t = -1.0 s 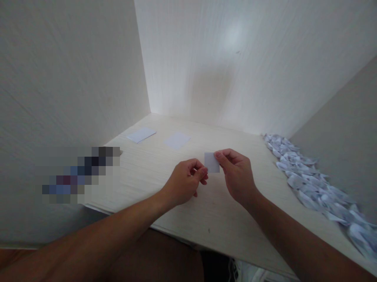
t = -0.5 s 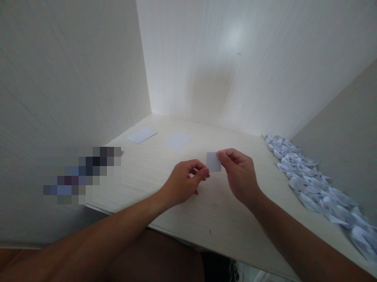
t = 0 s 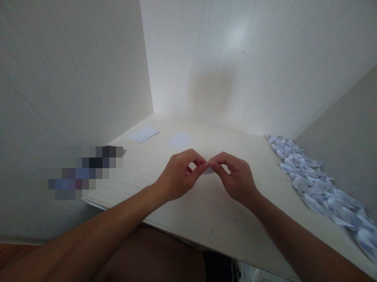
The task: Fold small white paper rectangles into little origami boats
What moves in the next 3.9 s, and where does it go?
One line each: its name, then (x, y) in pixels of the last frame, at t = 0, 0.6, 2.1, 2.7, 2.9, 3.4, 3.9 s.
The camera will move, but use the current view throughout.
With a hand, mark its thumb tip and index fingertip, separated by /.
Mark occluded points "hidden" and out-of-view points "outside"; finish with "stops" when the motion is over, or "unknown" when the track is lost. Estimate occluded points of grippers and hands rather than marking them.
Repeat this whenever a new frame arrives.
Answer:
small folded white paper: (208, 168) (207, 172) (211, 166) (211, 166) (209, 167) (201, 176) (187, 184)
left hand: (207, 164)/(206, 167) (205, 169)/(204, 173) (208, 159)/(206, 157) (209, 161)/(207, 155) (212, 162)/(202, 160) (196, 174)/(198, 166) (187, 175)/(188, 167)
right hand: (208, 162)/(208, 168) (208, 167)/(207, 173) (216, 157)/(210, 163) (213, 165)/(206, 160) (210, 164)/(203, 160) (202, 172)/(200, 160) (196, 185)/(191, 181)

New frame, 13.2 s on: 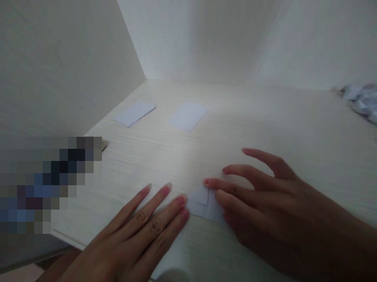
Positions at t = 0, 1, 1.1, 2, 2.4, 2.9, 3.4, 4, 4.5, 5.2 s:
small folded white paper: (205, 203) (215, 195) (215, 198) (223, 233) (232, 225) (234, 210) (233, 200) (226, 206) (229, 208) (232, 218)
left hand: (166, 259)/(189, 220) (209, 201)/(205, 182) (208, 202)/(206, 187) (208, 225)/(214, 213) (229, 213)/(227, 203) (231, 205)/(224, 198) (220, 203)/(229, 192) (211, 191)/(223, 191) (219, 201)/(228, 201) (219, 207)/(230, 216)
right hand: (225, 205)/(218, 205) (225, 195)/(214, 172) (226, 199)/(214, 171) (231, 222)/(221, 213) (241, 212)/(233, 188) (238, 197)/(237, 197) (241, 191)/(238, 184) (234, 199)/(228, 194) (234, 200)/(231, 194) (242, 200)/(228, 190)

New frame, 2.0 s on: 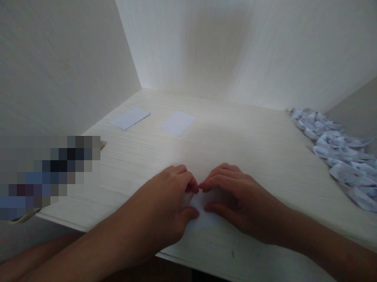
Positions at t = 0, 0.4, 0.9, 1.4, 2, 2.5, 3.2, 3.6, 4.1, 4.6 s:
small folded white paper: (201, 210) (207, 200) (209, 191) (209, 186) (205, 192) (207, 193) (209, 199) (209, 201) (215, 215) (219, 200)
left hand: (191, 206)/(195, 197) (205, 193)/(204, 188) (207, 188)/(203, 184) (200, 189)/(207, 181) (194, 181)/(203, 181) (199, 187)/(207, 189) (199, 192)/(207, 198) (200, 194)/(204, 188) (204, 199)/(209, 189) (201, 195)/(206, 194)
right hand: (207, 202)/(201, 195) (212, 191)/(208, 175) (212, 182)/(212, 183) (214, 178)/(213, 175) (211, 187)/(207, 184) (211, 188)/(210, 184) (217, 187)/(207, 180) (216, 190)/(206, 183) (216, 193)/(210, 181) (215, 201)/(214, 191)

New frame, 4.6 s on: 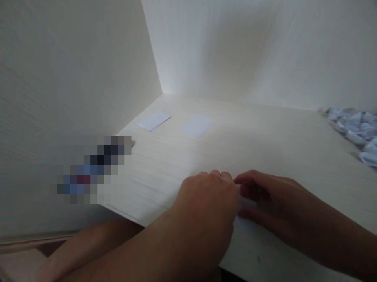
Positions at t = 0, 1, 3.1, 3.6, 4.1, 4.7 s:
small folded white paper: (242, 203) (241, 198) (225, 192) (225, 190) (222, 192) (224, 203)
left hand: (222, 196)/(227, 196) (230, 192)/(235, 194) unknown
right hand: (237, 204)/(235, 193) (240, 181)/(236, 182) (238, 196)/(224, 197) (236, 195)/(222, 192) (239, 206)/(221, 195) (244, 212)/(219, 192)

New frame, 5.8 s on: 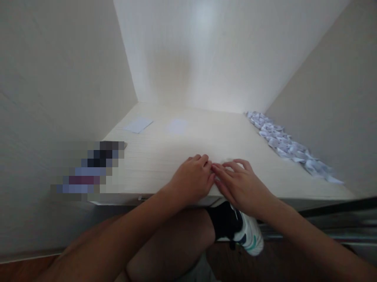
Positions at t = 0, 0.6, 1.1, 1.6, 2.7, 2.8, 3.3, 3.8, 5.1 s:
small folded white paper: (212, 172) (208, 168) (210, 167) (217, 145) (203, 133) (203, 132) (202, 136) stops
left hand: (215, 172)/(211, 168) (210, 160)/(206, 156) (218, 146)/(214, 145) (225, 154)/(213, 142) (205, 136)/(199, 126) (205, 137)/(199, 126) (205, 138)/(198, 132) (205, 138)/(202, 134) (200, 136)/(189, 135)
right hand: (217, 180)/(210, 167) (220, 181)/(215, 170) (224, 176)/(225, 162) (222, 149)/(221, 140) (206, 136)/(206, 128) (206, 136)/(206, 130) (203, 139)/(203, 134) (205, 139)/(205, 135) (206, 136)/(212, 135)

